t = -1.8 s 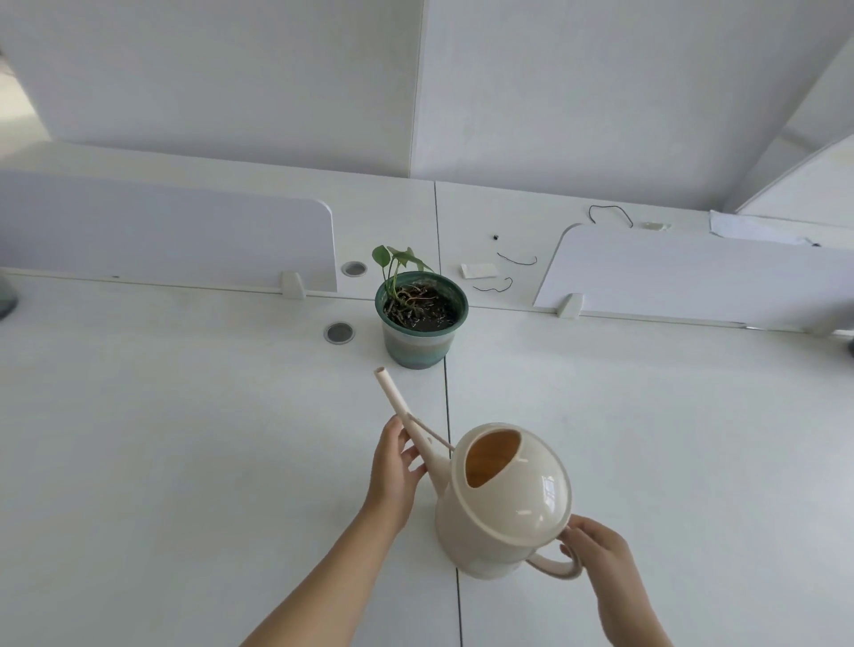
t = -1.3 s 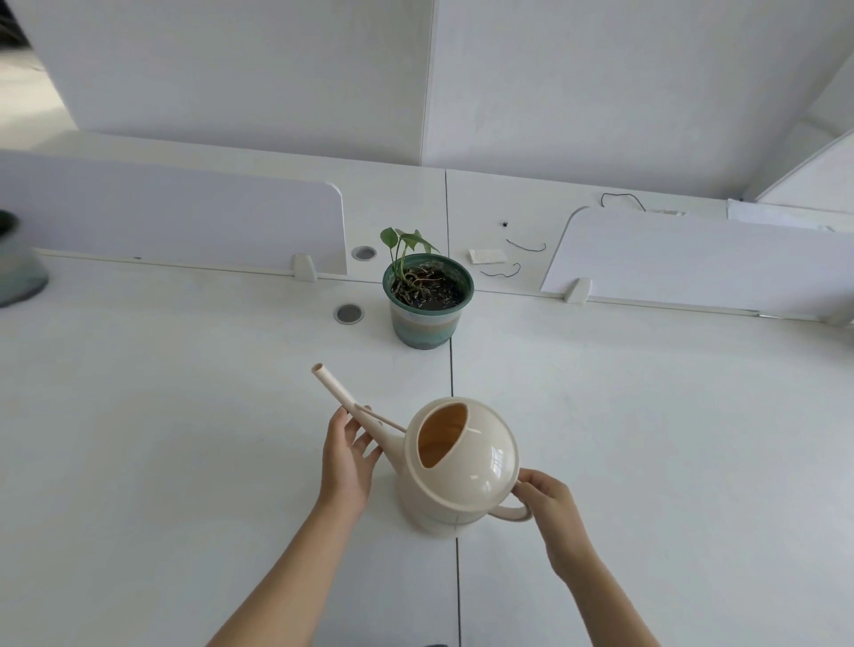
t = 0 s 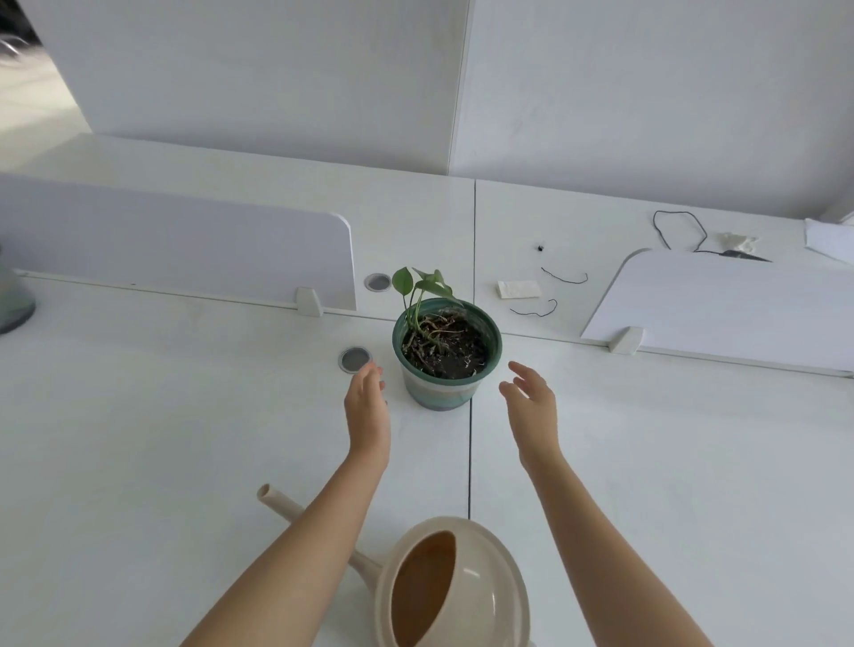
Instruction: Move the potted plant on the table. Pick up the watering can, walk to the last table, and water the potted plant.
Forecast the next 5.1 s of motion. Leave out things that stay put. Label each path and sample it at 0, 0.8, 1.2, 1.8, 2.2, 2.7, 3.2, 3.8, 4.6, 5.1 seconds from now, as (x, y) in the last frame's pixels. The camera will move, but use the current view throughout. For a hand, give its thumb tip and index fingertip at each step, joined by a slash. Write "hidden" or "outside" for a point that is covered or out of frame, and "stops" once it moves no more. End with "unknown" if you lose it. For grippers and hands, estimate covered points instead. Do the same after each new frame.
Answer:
cream watering can: (451, 594) (451, 594) (451, 594) (451, 594) (451, 594) (451, 594) (451, 585) outside outside hidden
left hand: (373, 371)/(377, 359) (408, 368)/(397, 338) (403, 316)/(426, 312) (390, 344)/(390, 340) (270, 466)/(317, 453) (253, 561)/(282, 541) (301, 529)/(302, 488) (270, 593)/(264, 523) unknown
right hand: (504, 385)/(507, 359) (498, 338)/(513, 325) (478, 366)/(501, 339) (502, 354)/(517, 342) (532, 499)/(517, 484) (521, 629)/(496, 643) (512, 629)/outside outside unknown

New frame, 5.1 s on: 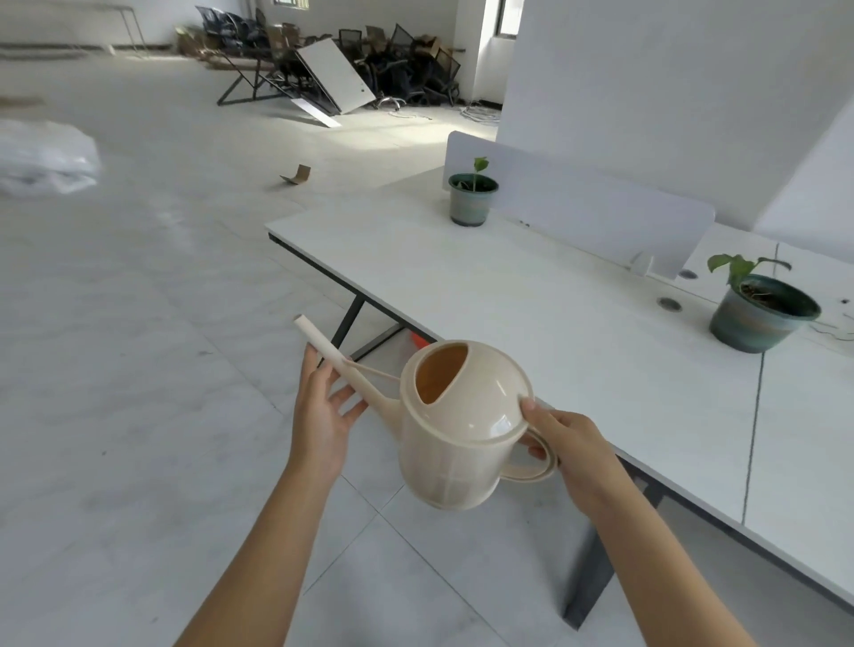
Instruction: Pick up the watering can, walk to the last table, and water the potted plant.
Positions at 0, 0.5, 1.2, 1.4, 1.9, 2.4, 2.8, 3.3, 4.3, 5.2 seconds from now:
cream watering can: (460, 424) (388, 362) (348, 267) (352, 249) (373, 244) (432, 227) (469, 227) (472, 226) (488, 228) (466, 236)
left hand: (329, 355)/(316, 332) (271, 301)/(261, 290) (266, 217)/(259, 211) (284, 192)/(285, 182) (321, 183)/(334, 188) (399, 171)/(406, 168) (446, 174)/(453, 176) (456, 179)/(457, 183) (474, 176)/(480, 192) (454, 184)/(457, 192)
right hand: (514, 401)/(506, 431) (417, 325)/(417, 356) (361, 226)/(369, 248) (360, 215)/(368, 236) (366, 189)/(375, 232) (431, 181)/(433, 211) (464, 188)/(459, 194) (468, 174)/(465, 179) (474, 169)/(472, 176) (457, 184)/(452, 185)

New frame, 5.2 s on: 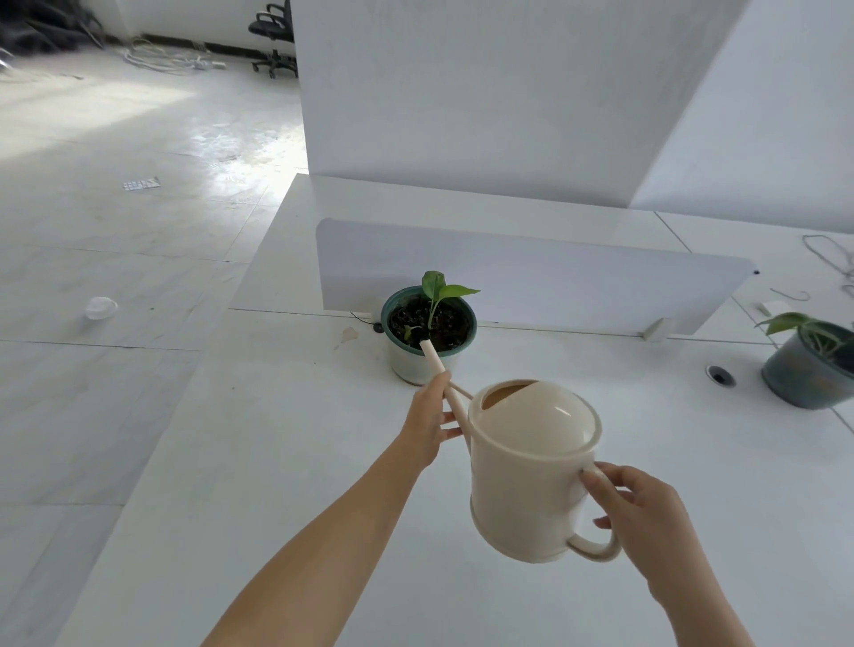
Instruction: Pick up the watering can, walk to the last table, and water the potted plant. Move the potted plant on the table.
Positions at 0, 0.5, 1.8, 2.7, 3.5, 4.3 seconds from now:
cream watering can: (531, 467) (534, 529) (410, 534) stops
left hand: (450, 375)/(460, 384) (445, 434)/(445, 425) (276, 512)/(284, 494) (379, 332)/(370, 323) (394, 315)/(381, 320) (393, 316)/(374, 315)
right hand: (583, 468)/(578, 479) (590, 569)/(580, 582) (466, 554)/(459, 548) (492, 349)/(504, 334) (468, 309)/(481, 301) (454, 320)/(478, 310)

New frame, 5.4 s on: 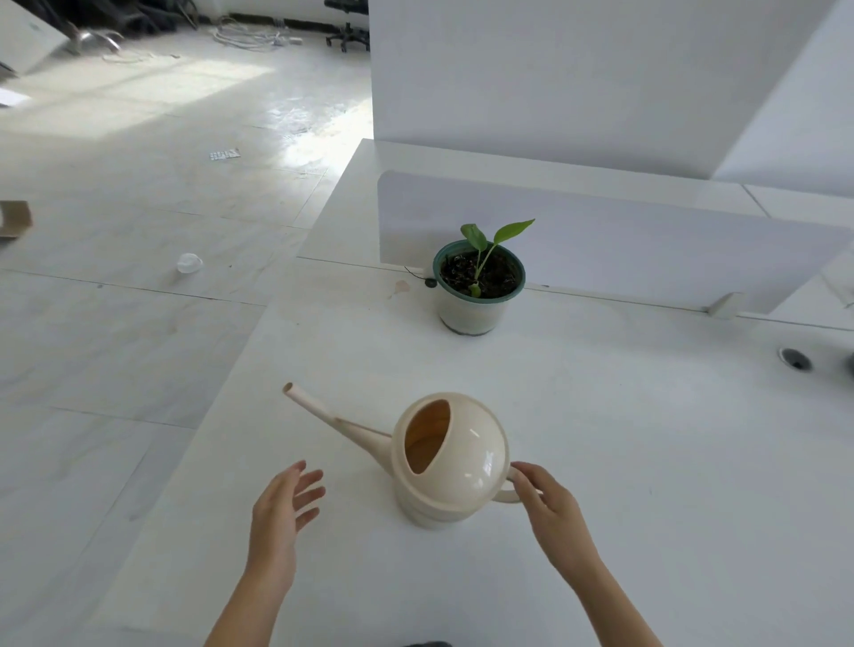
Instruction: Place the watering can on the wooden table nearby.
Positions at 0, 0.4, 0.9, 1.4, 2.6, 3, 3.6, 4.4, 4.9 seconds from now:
cream watering can: (447, 460) (447, 460) (457, 467) (610, 646) hidden hidden hidden hidden hidden
left hand: (297, 469)/(313, 458) (331, 420)/(342, 397) (344, 407)/(358, 387) (480, 473)/(506, 438) unknown
right hand: (511, 473)/(496, 472) (515, 473)/(497, 481) (509, 478)/(492, 499) outside unknown

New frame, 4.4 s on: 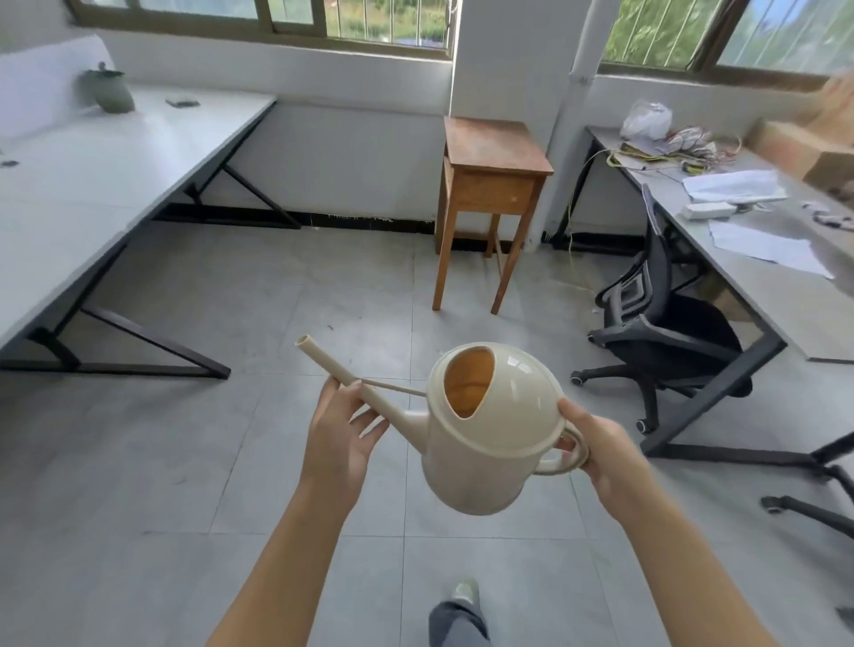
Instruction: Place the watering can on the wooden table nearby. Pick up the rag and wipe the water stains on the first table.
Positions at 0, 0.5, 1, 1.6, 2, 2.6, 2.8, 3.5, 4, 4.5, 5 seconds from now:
cream watering can: (488, 427) (493, 239) (473, 162) (481, 125) (485, 101) (490, 83) (495, 82) (498, 88) (498, 88) (494, 80) hidden
left hand: (361, 380)/(369, 378) (414, 223)/(420, 219) (418, 155)/(422, 152) (439, 124)/(443, 121) (449, 106)/(451, 102) (458, 90)/(460, 86) (463, 92)/(464, 89) (466, 94)/(466, 93) (465, 96)/(460, 100) (424, 103)/(429, 102) (378, 178)/(380, 177)
right hand: (552, 403)/(529, 417) (526, 232)/(514, 246) (500, 165)/(490, 172) (500, 131)/(495, 142) (500, 99)/(496, 120) (505, 87)/(501, 98) (509, 80)/(505, 99) (507, 94)/(504, 104) (511, 93)/(511, 99) (469, 104)/(471, 103) (416, 156)/(410, 154)

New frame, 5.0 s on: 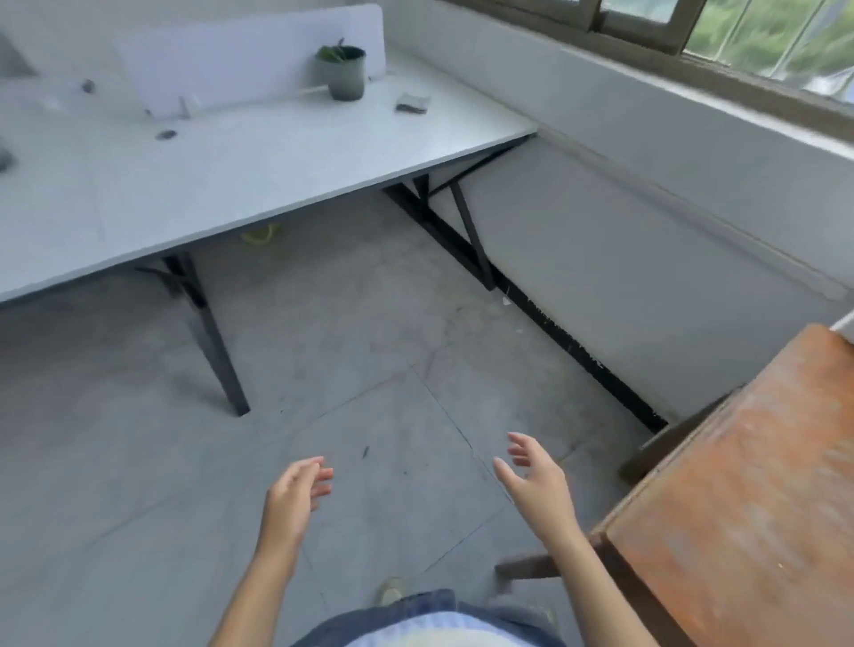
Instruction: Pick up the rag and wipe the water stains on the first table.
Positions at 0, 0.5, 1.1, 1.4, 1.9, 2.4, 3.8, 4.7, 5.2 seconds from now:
gray folded rag: (412, 103) (412, 103) (412, 103) (412, 103) (412, 103) (412, 103) (385, 76) (348, 102) (310, 107)
left hand: (314, 467)/(329, 463) (288, 462)/(301, 462) (386, 303)/(396, 302) (384, 237)/(391, 235) (394, 169)/(402, 167) (410, 131)/(418, 127) (369, 138)/(356, 151) (368, 138)/(351, 141) (368, 142)/(350, 144)
right hand: (493, 459)/(505, 432) (412, 438)/(418, 418) (458, 303)/(461, 299) (456, 242)/(460, 240) (451, 183)/(454, 184) (451, 116)/(450, 118) (389, 70)/(379, 69) (347, 99)/(341, 103) (317, 112)/(308, 114)

